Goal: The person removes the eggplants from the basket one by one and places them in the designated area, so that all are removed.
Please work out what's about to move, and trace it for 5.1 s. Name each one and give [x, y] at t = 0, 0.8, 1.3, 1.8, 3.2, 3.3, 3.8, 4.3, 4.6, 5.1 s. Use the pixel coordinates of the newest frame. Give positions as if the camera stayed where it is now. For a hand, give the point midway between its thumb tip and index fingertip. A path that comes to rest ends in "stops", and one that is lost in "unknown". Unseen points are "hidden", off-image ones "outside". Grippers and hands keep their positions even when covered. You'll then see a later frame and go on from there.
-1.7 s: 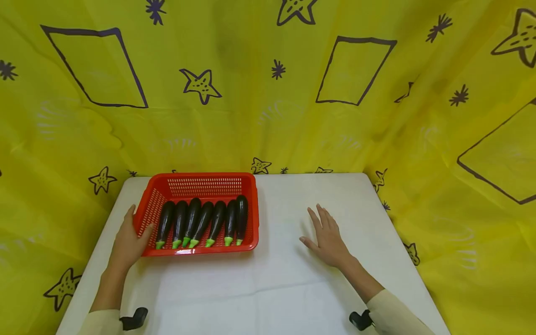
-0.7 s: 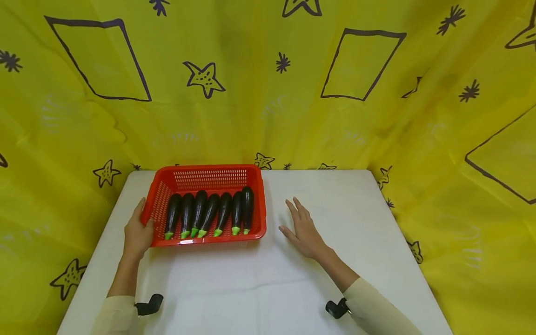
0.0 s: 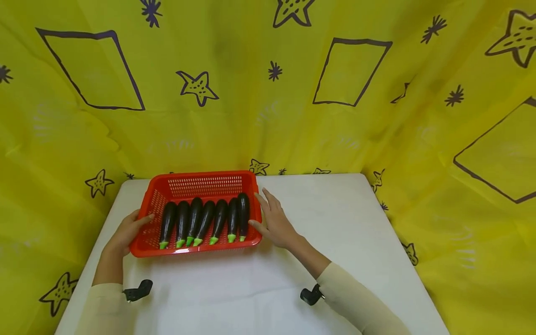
dark purple eggplant with green stem: [244, 215] [244, 215] [244, 215] [244, 215] [238, 219] [237, 218] [235, 221] [235, 212] [237, 210] [251, 201]
right hand: [256, 208] [239, 201] [236, 200] [236, 204] [237, 209] [235, 210] [233, 211] [241, 198] [245, 193] [261, 183]

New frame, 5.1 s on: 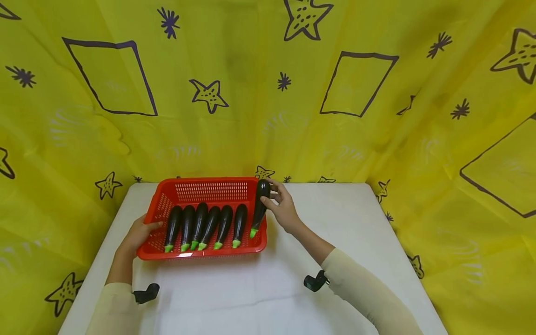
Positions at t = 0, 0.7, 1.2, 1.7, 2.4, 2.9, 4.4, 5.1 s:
dark purple eggplant with green stem: [260, 206] [282, 205] [283, 214] [278, 216] [276, 215] [274, 216] [283, 214] [287, 213]
right hand: [267, 189] [291, 191] [289, 201] [283, 202] [282, 202] [277, 204] [286, 203] [274, 192]

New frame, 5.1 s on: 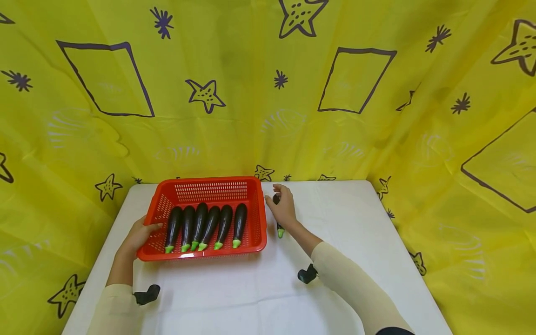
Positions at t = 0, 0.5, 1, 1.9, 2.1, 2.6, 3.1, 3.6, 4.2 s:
right hand: [273, 191] [256, 193] [242, 198] [240, 205] [240, 205] [241, 206] [241, 211] [240, 212] [239, 207]

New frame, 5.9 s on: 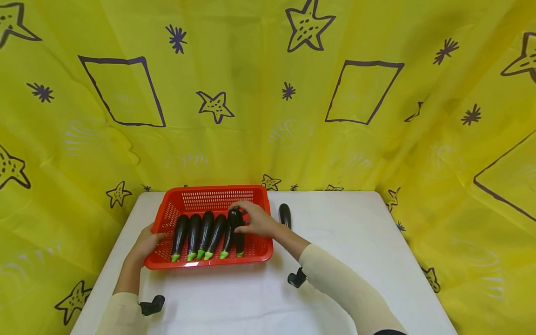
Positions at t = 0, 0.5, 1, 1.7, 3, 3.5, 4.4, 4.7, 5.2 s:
dark purple eggplant with green stem: [238, 229] [243, 217] [260, 207] [274, 210] [297, 216] [298, 220] stops
right hand: [235, 220] [245, 202] [266, 190] [282, 191] [303, 200] [304, 204] stops

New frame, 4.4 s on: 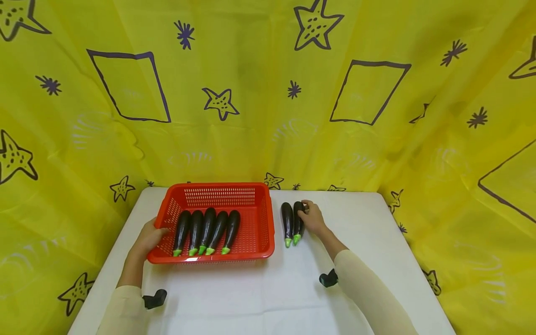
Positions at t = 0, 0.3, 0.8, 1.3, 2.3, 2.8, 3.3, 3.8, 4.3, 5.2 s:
right hand: [305, 207] [304, 207] [305, 207] [307, 204] [289, 195] [268, 196] [249, 199] [238, 202] [236, 209] [235, 218]

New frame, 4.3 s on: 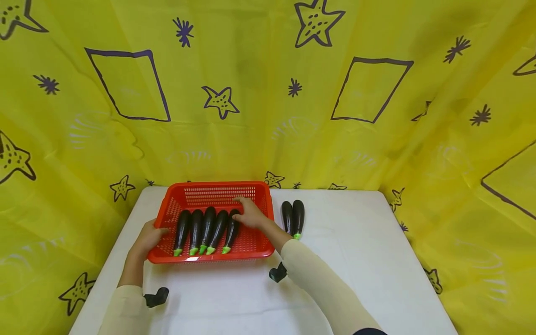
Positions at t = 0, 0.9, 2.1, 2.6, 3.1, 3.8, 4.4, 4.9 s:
dark purple eggplant with green stem: [232, 230] [233, 229] [233, 226] [236, 215] [246, 211] [269, 207] [291, 207] [305, 209]
right hand: [236, 208] [236, 217] [237, 214] [240, 199] [253, 194] [279, 191] [301, 195] [315, 197]

